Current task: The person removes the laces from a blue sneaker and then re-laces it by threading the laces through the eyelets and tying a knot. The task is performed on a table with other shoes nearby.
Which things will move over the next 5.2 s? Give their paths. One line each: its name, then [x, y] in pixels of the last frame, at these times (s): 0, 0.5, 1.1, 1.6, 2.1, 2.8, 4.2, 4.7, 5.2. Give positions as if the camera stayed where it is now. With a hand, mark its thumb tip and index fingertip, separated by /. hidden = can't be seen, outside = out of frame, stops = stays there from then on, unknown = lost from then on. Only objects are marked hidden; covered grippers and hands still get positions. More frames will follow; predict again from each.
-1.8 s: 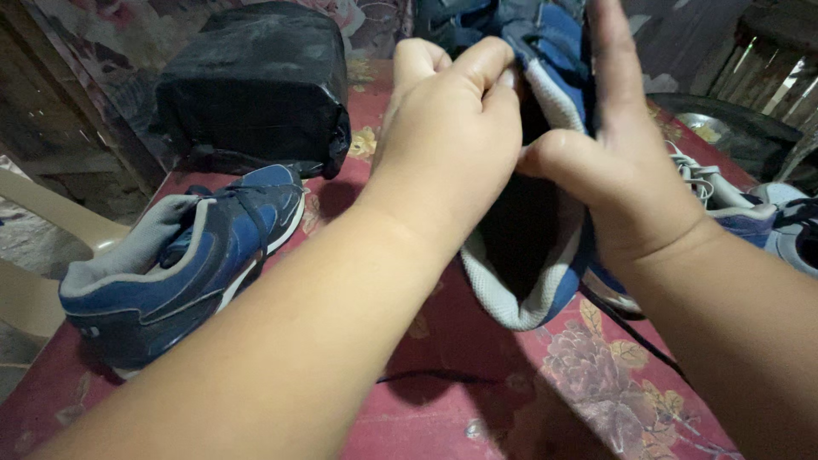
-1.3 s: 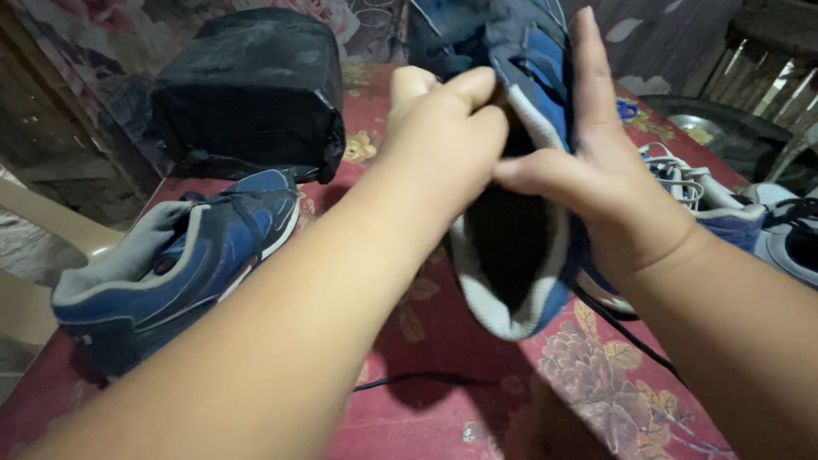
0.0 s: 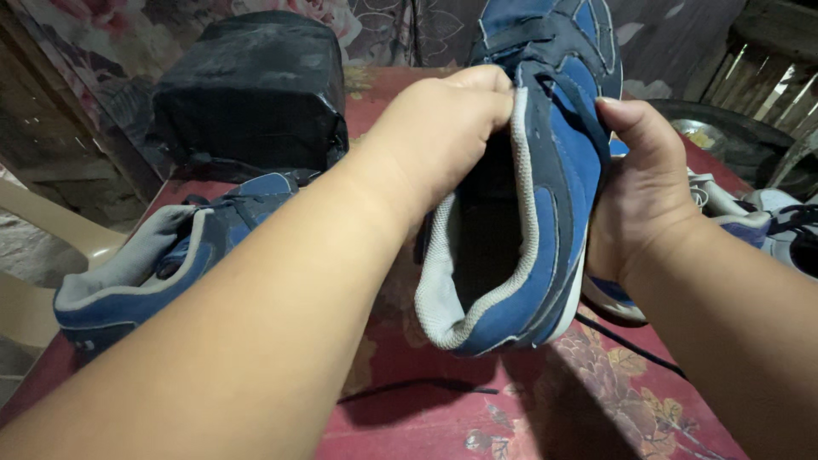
blue and navy sneaker with gray lining: [537, 160] [541, 155] [534, 173] [536, 167] [553, 168] [546, 184] [610, 121] [578, 124] [563, 164]
dark navy shoelace: [530, 70] [536, 69] [519, 100] [520, 94] [527, 101] [526, 124] [583, 94] [569, 146] [564, 98]
left hand: [522, 103]/[521, 124] [521, 104]/[535, 112] [499, 125]/[519, 130] [512, 127]/[509, 143] [514, 127]/[486, 117] [496, 131]/[492, 123] [570, 119]/[509, 95] [621, 267]/[588, 261] [529, 166]/[489, 88]
right hand: [607, 94]/[538, 109] [614, 95]/[537, 113] [598, 117]/[526, 136] [599, 108]/[535, 122] [598, 118]/[547, 120] [587, 128]/[531, 138] [649, 93]/[586, 94] [620, 104]/[567, 105] [643, 87]/[582, 93]

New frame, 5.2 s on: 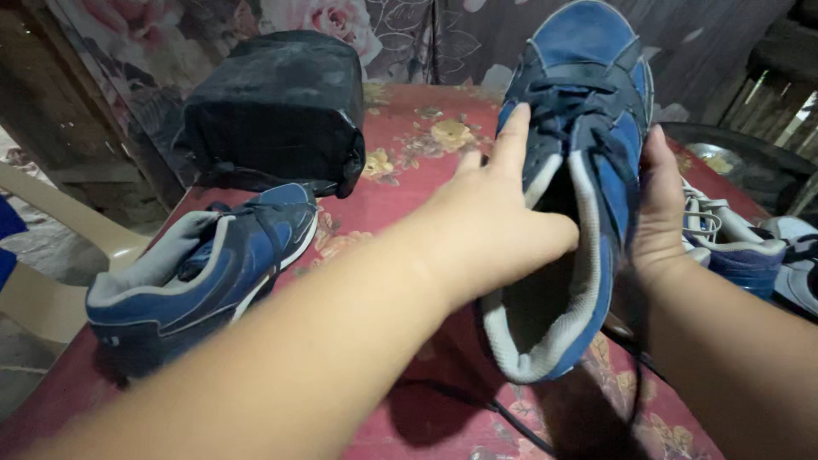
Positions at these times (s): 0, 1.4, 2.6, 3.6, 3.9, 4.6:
blue and navy sneaker with gray lining: [575, 185] [456, 315] [456, 315] [456, 315] [456, 315] [446, 321]
dark navy shoelace: [578, 121] [523, 211] [480, 167] [533, 253] [531, 266] [528, 308]
left hand: [541, 186]/[505, 110] [454, 220]/[455, 222] [397, 62]/[379, 81] [462, 144]/[457, 147] [463, 174]/[454, 176] [422, 250]/[419, 247]
right hand: [657, 113]/[596, 116] [599, 45]/[538, 76] [475, 63]/[446, 65] [480, 138]/[498, 167] [473, 178]/[492, 204] [461, 244]/[470, 257]

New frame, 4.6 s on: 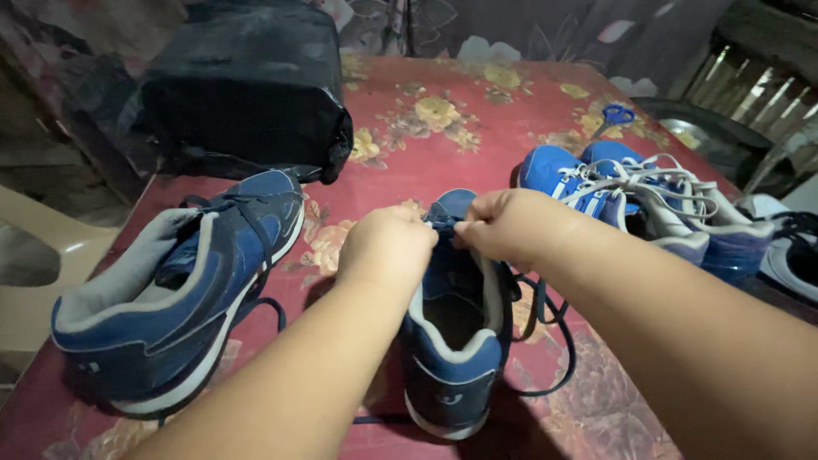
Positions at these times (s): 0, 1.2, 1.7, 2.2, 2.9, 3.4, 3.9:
blue and navy sneaker with gray lining: [454, 313] [471, 338] [469, 337] [468, 260] [445, 263] [431, 264] [431, 264]
dark navy shoelace: [530, 294] [455, 239] [461, 249] [536, 290] [516, 283] [499, 266] [493, 241]
left hand: [423, 239]/[417, 235] [440, 245]/[445, 244] [425, 256]/[425, 242] [429, 198]/[427, 192] [478, 161]/[478, 160] [457, 167]/[453, 168] [441, 134]/[440, 133]
right hand: [461, 231]/[469, 244] [456, 282]/[454, 279] [474, 256]/[488, 271] [458, 190]/[466, 202] [470, 220]/[472, 223] [455, 172]/[460, 174] [444, 149]/[449, 156]

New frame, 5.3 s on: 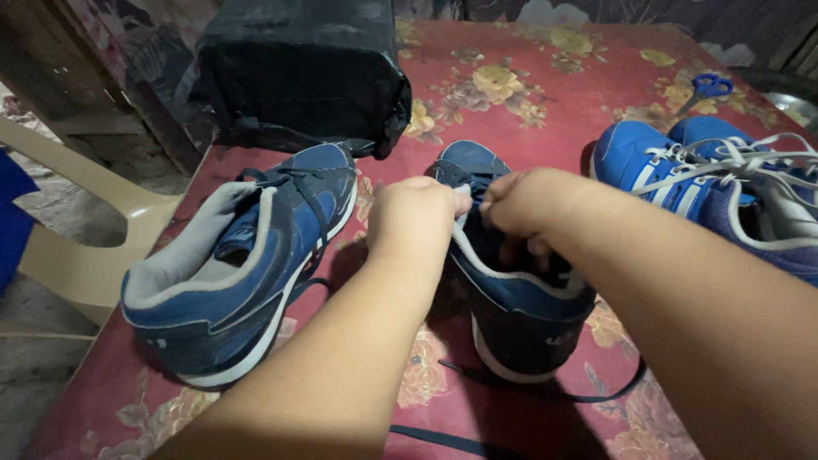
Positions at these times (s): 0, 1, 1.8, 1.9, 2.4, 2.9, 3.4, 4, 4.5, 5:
blue and navy sneaker with gray lining: [509, 266] [529, 266] [574, 144] [571, 143] [561, 126] [556, 135] [533, 252] [507, 313] stops
dark navy shoelace: [481, 194] [502, 181] [600, 124] [596, 123] [572, 120] [573, 115] [586, 273] [490, 209] [501, 222] [505, 225]
left hand: [457, 204]/[450, 208] [498, 189]/[488, 193] [548, 196]/[562, 172] [546, 192]/[559, 159] [515, 150]/[536, 116] [522, 152]/[534, 121] [513, 175]/[518, 170] [471, 231]/[461, 234] [486, 215]/[492, 230] [495, 213]/[493, 228]
right hand: [482, 211]/[482, 217] [484, 202]/[479, 206] [555, 188]/[551, 151] [552, 183]/[544, 151] [539, 145]/[522, 152] [541, 139]/[533, 164] [525, 185]/[528, 212] [494, 226]/[494, 227] [501, 226]/[500, 247] [500, 231]/[506, 238]

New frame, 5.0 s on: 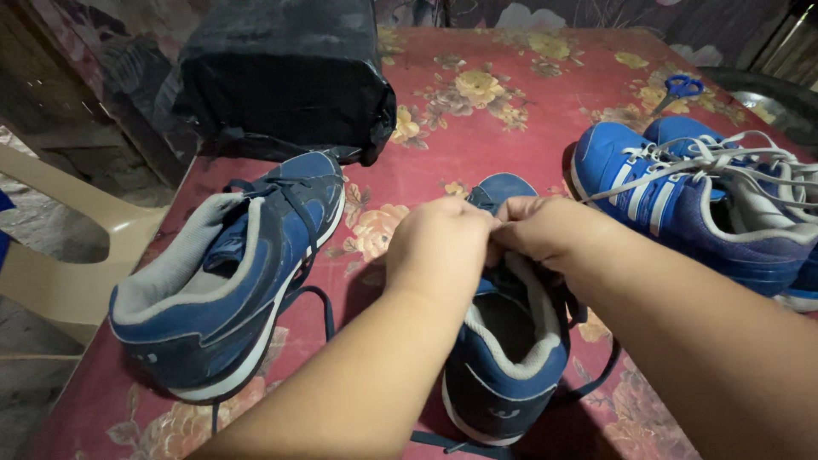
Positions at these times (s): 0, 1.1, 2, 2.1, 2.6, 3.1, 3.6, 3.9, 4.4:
blue and navy sneaker with gray lining: [504, 313] [501, 311] [503, 304] [503, 304] [495, 294] [531, 146] [639, 170] [659, 135] [622, 130]
dark navy shoelace: [493, 227] [478, 201] [451, 189] [425, 179] [492, 213] [537, 62] [443, 107] [495, 156] [533, 67]
left hand: [482, 217]/[482, 231] [474, 222]/[469, 240] [439, 184]/[435, 204] [403, 166]/[402, 184] [472, 177]/[453, 190] [468, 72]/[477, 91] outside/[150, 42] [328, 98]/[310, 117] [454, 64]/[458, 78]
right hand: [489, 234]/[495, 241] [485, 220]/[483, 198] [536, 180]/[538, 177] [535, 182]/[538, 180] [521, 226]/[518, 259] [659, 46]/[525, 85] [683, 119]/[651, 132] [698, 85]/[697, 72] [739, 44]/[650, 46]

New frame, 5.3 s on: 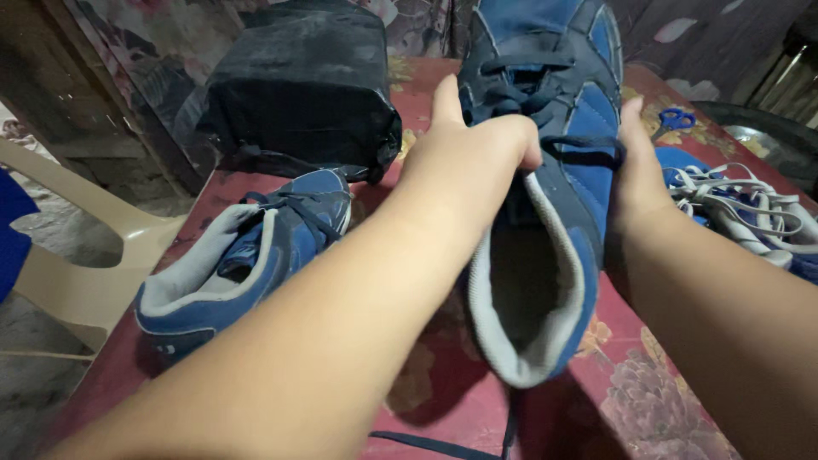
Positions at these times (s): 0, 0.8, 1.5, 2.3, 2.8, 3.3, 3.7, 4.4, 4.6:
blue and navy sneaker with gray lining: [547, 172] [500, 175] [589, 199] [572, 213] [532, 195] [554, 207] [588, 233] [569, 226] [568, 225]
dark navy shoelace: [543, 109] [543, 109] [543, 92] [481, 145] [488, 115] [398, 149] [361, 190] [552, 133] [532, 166]
left hand: [526, 144]/[478, 79] [465, 136]/[432, 51] [534, 114]/[533, 66] [445, 128]/[429, 163] [456, 112]/[472, 152] [175, 5]/[209, 19] outside/[50, 24] [519, 138]/[508, 155] [505, 165]/[505, 156]
right hand: [640, 95]/[559, 110] [621, 112]/[551, 195] [702, 9]/[614, 41] [627, 86]/[577, 105] [628, 62]/[546, 93] [643, 95]/[561, 111] [674, 125]/[599, 140] [621, 83]/[558, 103] [621, 89]/[562, 111]

